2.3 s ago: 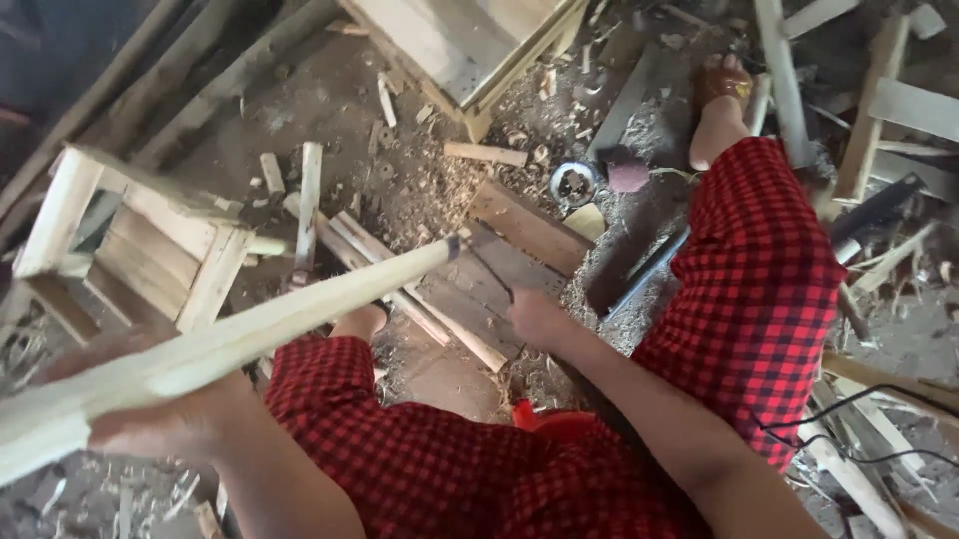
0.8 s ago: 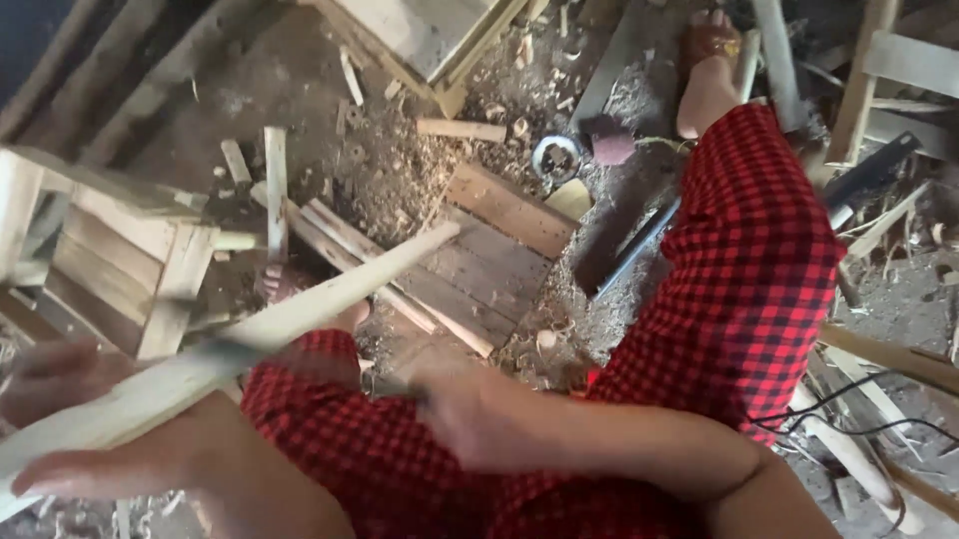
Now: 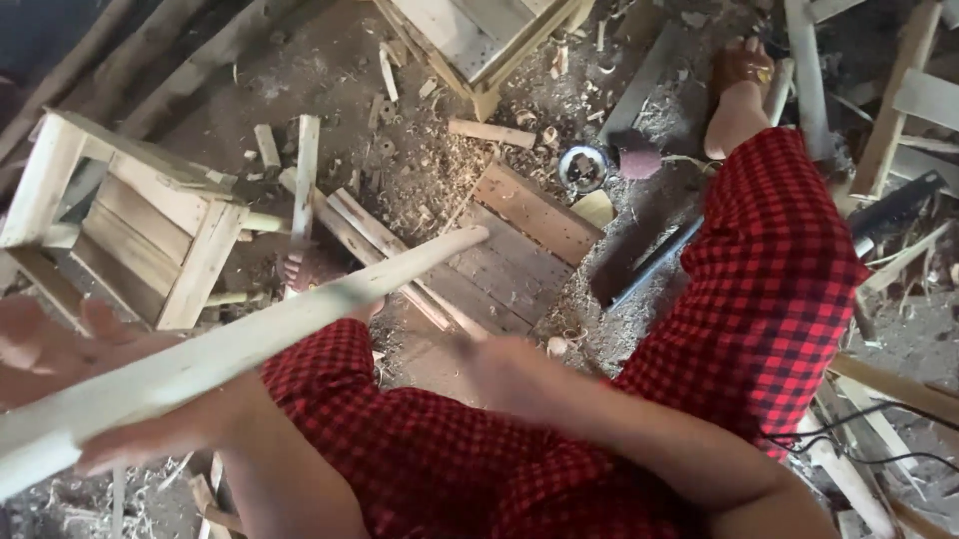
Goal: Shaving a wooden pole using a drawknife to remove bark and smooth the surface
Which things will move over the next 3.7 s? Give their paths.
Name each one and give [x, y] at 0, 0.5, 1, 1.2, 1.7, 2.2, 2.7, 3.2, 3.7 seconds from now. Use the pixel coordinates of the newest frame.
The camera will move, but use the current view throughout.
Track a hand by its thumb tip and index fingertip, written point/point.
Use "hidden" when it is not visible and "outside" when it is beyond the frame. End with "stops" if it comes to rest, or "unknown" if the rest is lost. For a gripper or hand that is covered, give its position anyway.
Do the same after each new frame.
long pale wooden pole: [240, 341] [243, 346] [253, 332] [254, 330] [256, 329] [247, 329] [249, 327] [268, 343] [269, 325]
long dark hooked knife: [453, 341] [420, 391] [413, 392] [467, 334] [413, 390] [428, 365] [467, 331] [504, 301] [529, 299]
left hand: [93, 348]/[87, 373] [160, 424]/[92, 360] [157, 421]/[79, 355] [141, 415]/[69, 335] [125, 441]/[39, 371] [157, 391]/[51, 375] [99, 387]/[54, 337] [81, 455]/[86, 355] [95, 427]/[56, 309]
right hand: [474, 373]/[448, 346] [446, 400]/[431, 381] [450, 404]/[438, 404] [474, 340]/[464, 344] [442, 409]/[433, 385] [457, 368]/[438, 349] [472, 328]/[473, 335] [501, 306]/[509, 296] [507, 306]/[518, 287]

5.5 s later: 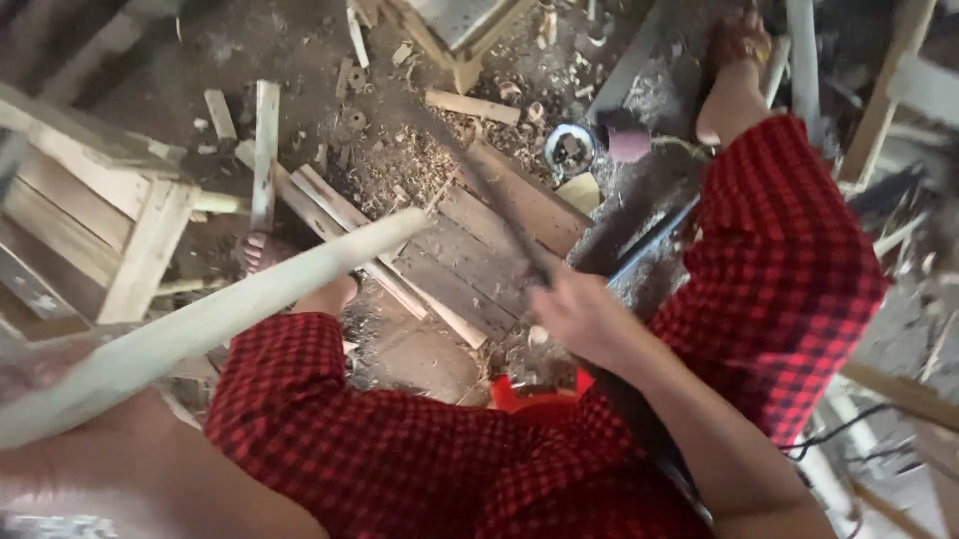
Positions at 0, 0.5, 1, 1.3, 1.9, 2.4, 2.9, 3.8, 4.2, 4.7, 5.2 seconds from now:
long pale wooden pole: [202, 323] [219, 312] [234, 302] [243, 296] [222, 288] [205, 274] [210, 263] [239, 267] [238, 258] [239, 265] [228, 280]
long dark hooked knife: [539, 275] [562, 264] [555, 274] [498, 296] [424, 305] [449, 281] [461, 273] [476, 270] [468, 274] [447, 288] [438, 292]
right hand: [526, 290]/[512, 266] [552, 281]/[539, 273] [550, 295]/[532, 277] [493, 308]/[484, 298] [442, 305]/[435, 304] [452, 296]/[453, 295] [453, 297]/[460, 280] [470, 279]/[472, 287] [459, 297]/[460, 287] [459, 302]/[446, 288] [450, 308]/[436, 290]

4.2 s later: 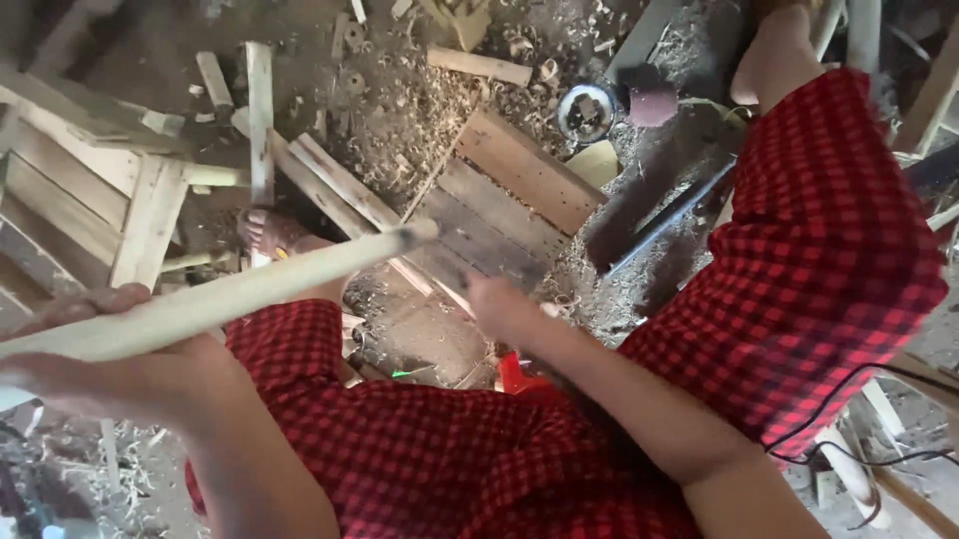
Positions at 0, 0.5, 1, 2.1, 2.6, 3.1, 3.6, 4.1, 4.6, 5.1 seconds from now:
long pale wooden pole: [210, 304] [207, 315] [193, 336] [175, 349] [191, 332] [170, 340] [164, 341] [163, 340] [161, 338] [167, 328]
long dark hooked knife: [472, 281] [449, 300] [440, 305] [430, 297] [438, 299] [475, 270] [463, 274] [469, 271] [471, 269] [460, 271]
left hand: [11, 364]/[33, 320] [47, 380]/[54, 318] [53, 392]/[31, 329] [102, 363]/[91, 345] [130, 361]/[98, 357] [95, 344]/[74, 349] [99, 336]/[72, 345] [75, 334]/[45, 338] [94, 325]/[75, 323] [141, 301]/[102, 306]
right hand: [463, 308]/[466, 294] [462, 315]/[449, 299] [453, 322]/[438, 303] [440, 308]/[439, 296] [443, 302]/[440, 303] [467, 273]/[461, 278] [453, 288]/[451, 293] [463, 275]/[456, 279] [464, 276]/[464, 279] [459, 279]/[463, 282]

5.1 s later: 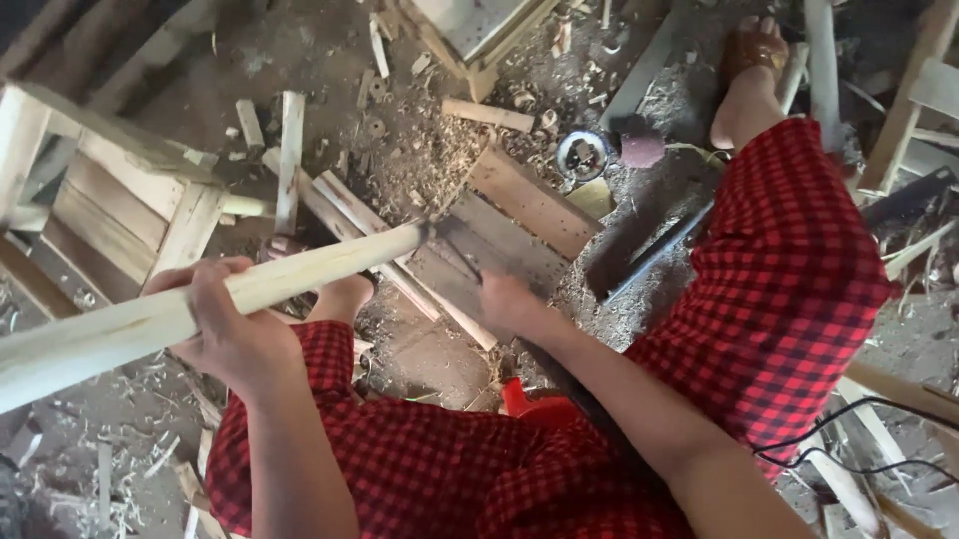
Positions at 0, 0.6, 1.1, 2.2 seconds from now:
long pale wooden pole: [232, 295] [213, 282] [192, 296] [362, 326]
long dark hooked knife: [481, 281] [477, 277] [484, 274] [536, 314]
left hand: [213, 268]/[183, 267] [235, 247]/[214, 246] [242, 246]/[236, 262] [287, 299]/[299, 298]
right hand: [480, 288]/[483, 292] [476, 289]/[477, 284] [482, 287]/[488, 288] [512, 289]/[516, 281]

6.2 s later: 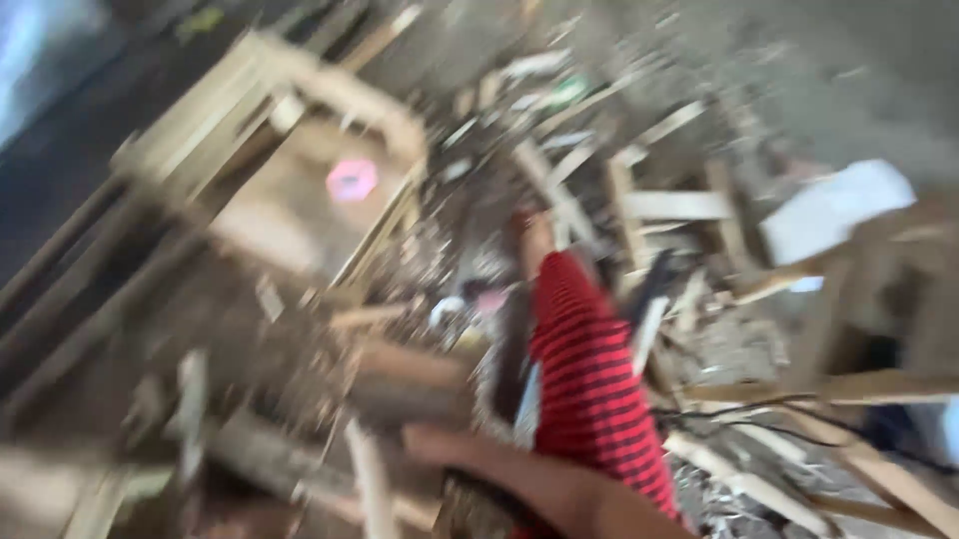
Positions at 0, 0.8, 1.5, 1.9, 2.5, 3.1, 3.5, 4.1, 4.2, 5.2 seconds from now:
long dark hooked knife: [457, 479] [448, 468] [418, 492] [428, 442] [439, 447] [445, 424] [451, 433] [455, 436] stops
right hand: [410, 448]/[416, 453] [402, 449]/[407, 445] [429, 499]/[411, 476] [408, 444]/[410, 453] [416, 439]/[413, 439] [420, 409]/[416, 411] [435, 422]/[429, 424] [430, 421]/[416, 394] [430, 432]/[420, 399] [432, 435]/[423, 406]

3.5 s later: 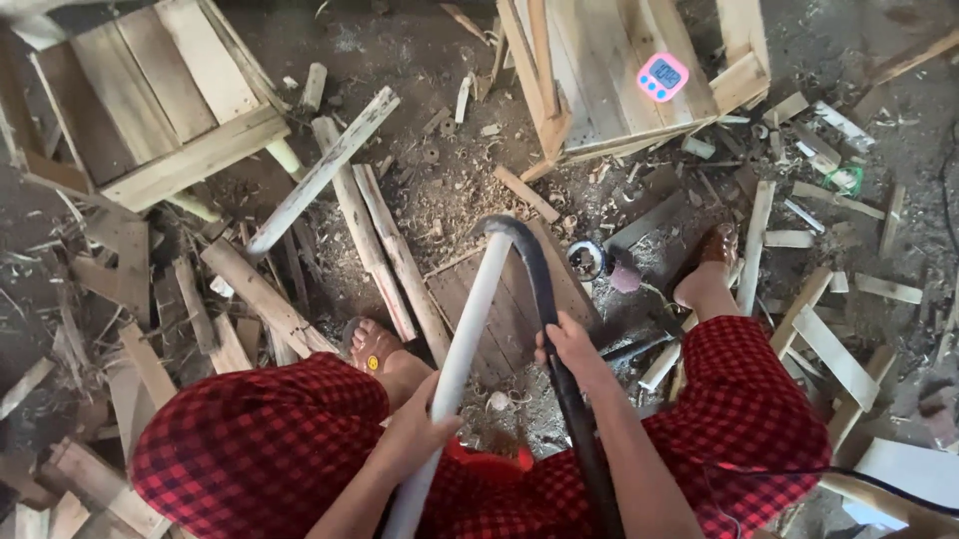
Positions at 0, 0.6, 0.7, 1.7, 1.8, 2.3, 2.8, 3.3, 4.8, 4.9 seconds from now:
long pale wooden pole: [450, 389] [451, 383] [449, 381] [448, 380] [446, 375] [454, 377] [475, 376] [472, 373] [459, 370] [458, 373]
long dark hooked knife: [553, 352] [561, 359] [554, 363] [552, 360] [542, 374] [550, 377] [579, 362] [577, 361] [555, 373] [548, 385]
left hand: [453, 425]/[445, 372] [445, 439]/[438, 373] [446, 438]/[436, 376] [437, 434]/[439, 375] [435, 432]/[441, 377] [446, 443]/[436, 380] [454, 459]/[446, 384] [450, 455]/[455, 392] [436, 446]/[427, 387] [436, 450]/[428, 388]
right hand: [548, 331]/[541, 327] [554, 330]/[555, 297] [547, 338]/[552, 303] [544, 341]/[549, 309] [535, 360]/[546, 318] [544, 365]/[556, 325] [574, 338]/[589, 307] [573, 342]/[583, 308] [546, 364]/[563, 330] [544, 379]/[561, 344]

